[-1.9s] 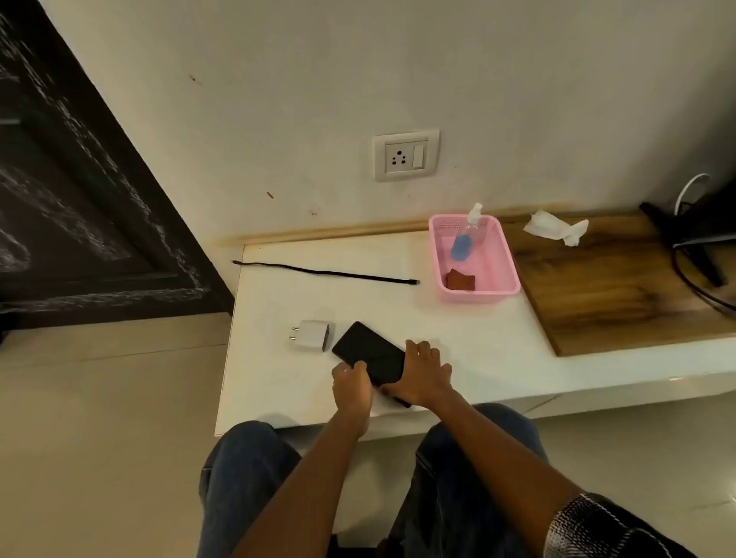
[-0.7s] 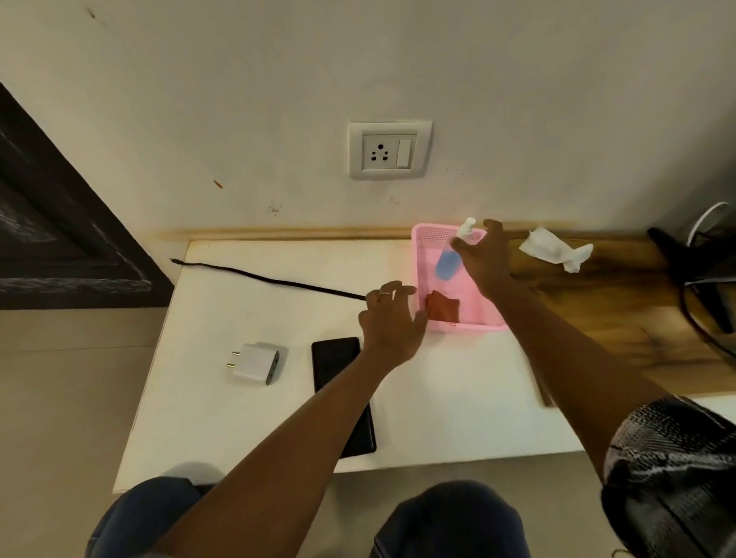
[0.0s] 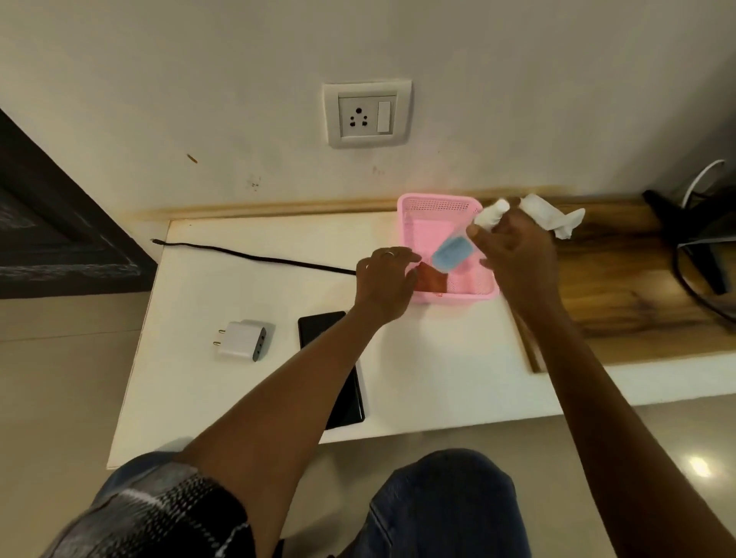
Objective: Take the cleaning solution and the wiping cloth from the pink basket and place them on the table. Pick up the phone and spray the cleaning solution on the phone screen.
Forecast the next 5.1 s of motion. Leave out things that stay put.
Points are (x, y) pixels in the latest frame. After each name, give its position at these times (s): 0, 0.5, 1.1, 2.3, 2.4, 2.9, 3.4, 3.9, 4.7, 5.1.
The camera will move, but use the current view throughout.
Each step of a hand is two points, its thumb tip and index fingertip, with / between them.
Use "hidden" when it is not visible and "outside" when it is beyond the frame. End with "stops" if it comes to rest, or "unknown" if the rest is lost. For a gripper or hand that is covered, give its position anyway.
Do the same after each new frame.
black smartphone: (333, 370) (333, 370) (333, 370) (333, 370) (333, 370) (333, 370) (326, 384) (317, 388) (308, 396) (286, 406)
spray bottle of blue cleaner: (465, 240) (430, 338) (430, 340) (428, 353) (428, 353) (428, 353) (428, 353) (428, 353) (431, 348) (413, 347)
orange wiping cloth: (430, 278) (434, 279) (429, 275) (381, 363) (382, 378) (394, 381) (400, 385) stops
pink plastic basket: (445, 247) (445, 247) (427, 240) (424, 251) stops
left hand: (412, 264)/(418, 254) (423, 274)/(411, 271) (412, 269)/(407, 271) (355, 377)/(348, 356) (339, 388)/(336, 368) (309, 399)/(294, 381) (295, 384)/(319, 389) (274, 389)/(308, 386) (262, 367)/(325, 359) (230, 375)/(303, 365)
right hand: (473, 222)/(481, 219) (429, 331)/(438, 312) (426, 342)/(441, 319) (384, 370)/(394, 357) (391, 376)/(397, 366) (395, 373)/(420, 377) (351, 377)/(361, 378) (372, 370)/(349, 383) (404, 341)/(449, 319) (395, 343)/(422, 303)

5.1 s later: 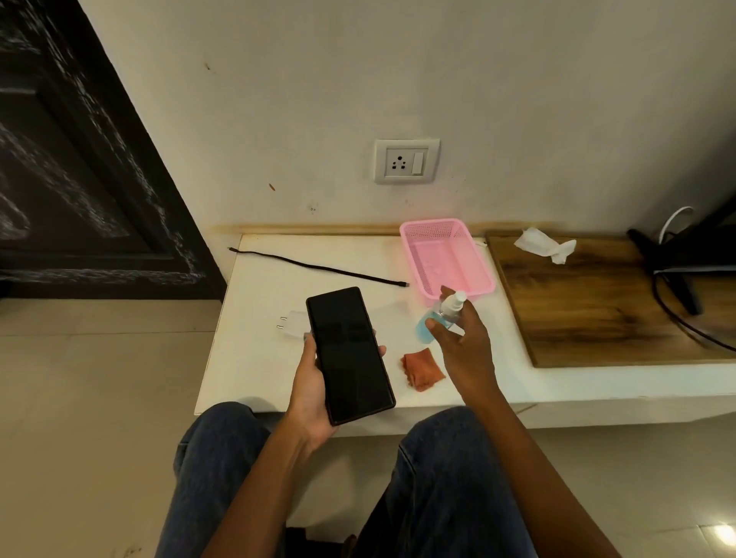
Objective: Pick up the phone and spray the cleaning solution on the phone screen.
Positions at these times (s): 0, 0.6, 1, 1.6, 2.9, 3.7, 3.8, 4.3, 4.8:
black smartphone: (350, 354) (323, 350) (326, 349) (337, 354) (330, 353) (338, 362) stops
spray bottle of blue cleaner: (440, 319) (409, 365) (386, 422) (410, 393) (386, 456) (396, 304) (396, 307) (395, 318) (397, 320)
left hand: (310, 332)/(361, 329) (270, 332)/(333, 329) (270, 332)/(336, 331) (281, 340)/(323, 345) (279, 339)/(340, 351) (291, 345)/(344, 350) (291, 343)/(344, 348) (294, 338)/(344, 342) (296, 337)/(347, 342)
right hand: (427, 316)/(447, 292) (361, 367)/(407, 301) (355, 395)/(393, 321) (345, 371)/(372, 309) (347, 441)/(345, 381) (383, 294)/(407, 260) (382, 302)/(398, 283) (385, 309)/(399, 299) (385, 324)/(398, 303)

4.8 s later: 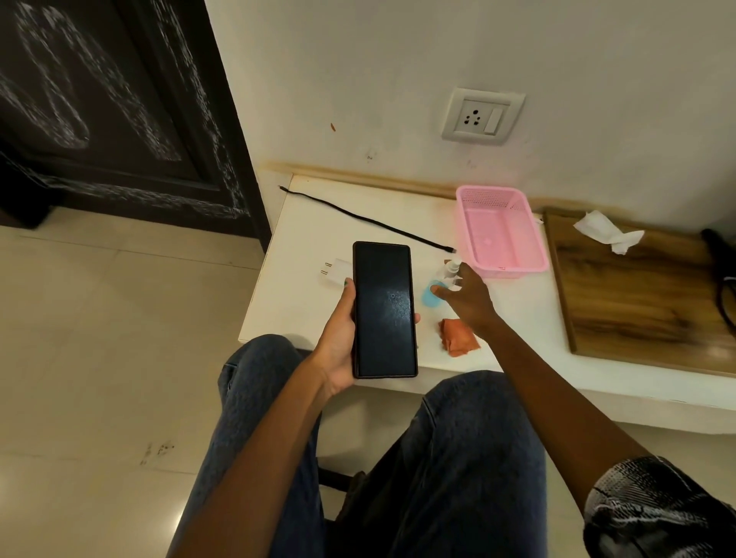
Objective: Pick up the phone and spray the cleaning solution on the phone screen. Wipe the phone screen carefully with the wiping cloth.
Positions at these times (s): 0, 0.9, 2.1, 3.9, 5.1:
black smartphone: (384, 309) (387, 315) (396, 331) (393, 341) (407, 344)
orange wiping cloth: (458, 336) (450, 337) (490, 338) (419, 287) (447, 270)
left hand: (352, 283)/(401, 296) (355, 287)/(404, 301) (360, 294)/(423, 314) (355, 298)/(415, 314) (365, 296)/(426, 318)
right hand: (432, 285)/(447, 267) (455, 328)/(460, 327) (499, 312)/(485, 318) (424, 330)/(420, 288) (462, 304)/(443, 267)

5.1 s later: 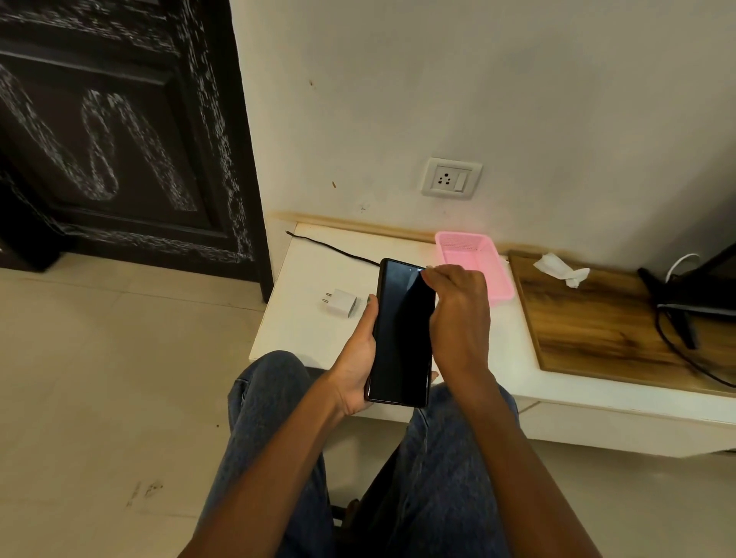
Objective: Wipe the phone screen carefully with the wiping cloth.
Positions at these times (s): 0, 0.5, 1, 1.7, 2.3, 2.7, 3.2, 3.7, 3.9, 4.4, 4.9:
orange wiping cloth: (429, 273) (424, 275) (412, 288) (416, 279) (425, 290) (420, 283) (429, 267) (416, 263) (425, 263) (424, 255) (409, 271)
left hand: (369, 298)/(415, 313) (369, 299)/(409, 313) (369, 305)/(411, 319) (379, 305)/(423, 319) (379, 304)/(422, 318) (374, 298)/(417, 310) (381, 293)/(426, 304) (386, 289)/(427, 300) (387, 291)/(429, 305) (395, 292)/(437, 310) (384, 291)/(421, 305)
right hand: (441, 303)/(426, 275) (425, 301)/(422, 274) (421, 321)/(414, 291) (427, 294)/(414, 288) (426, 312)/(424, 286) (415, 312)/(415, 282) (418, 300)/(417, 268) (415, 306)/(401, 268) (414, 303)/(411, 267) (421, 292)/(419, 257) (410, 305)/(401, 273)

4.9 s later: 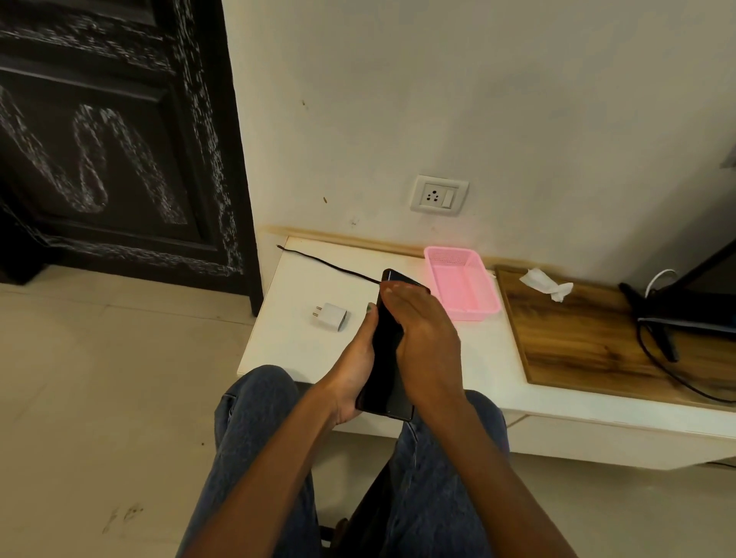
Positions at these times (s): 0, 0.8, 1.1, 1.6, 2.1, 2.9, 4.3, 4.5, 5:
black smartphone: (389, 345) (382, 344) (385, 346) (382, 340) (371, 331) (373, 331) (375, 329) (376, 325) (367, 320)
orange wiping cloth: (398, 285) (390, 292) (393, 286) (390, 286) (379, 311) (396, 311) (400, 320) (400, 305) (389, 313)
left hand: (373, 305)/(410, 319) (358, 305)/(401, 319) (362, 307)/(404, 321) (361, 304)/(401, 321) (345, 299)/(391, 321) (340, 297)/(390, 314) (344, 299)/(392, 316) (344, 297)/(392, 316) (331, 291)/(384, 306)
right hand: (399, 319)/(390, 288) (369, 329)/(356, 296) (402, 332)/(392, 305) (367, 339)/(355, 313) (383, 395)/(391, 360) (400, 358)/(384, 317) (412, 356)/(401, 319) (411, 341)/(404, 303) (411, 349)/(392, 315)

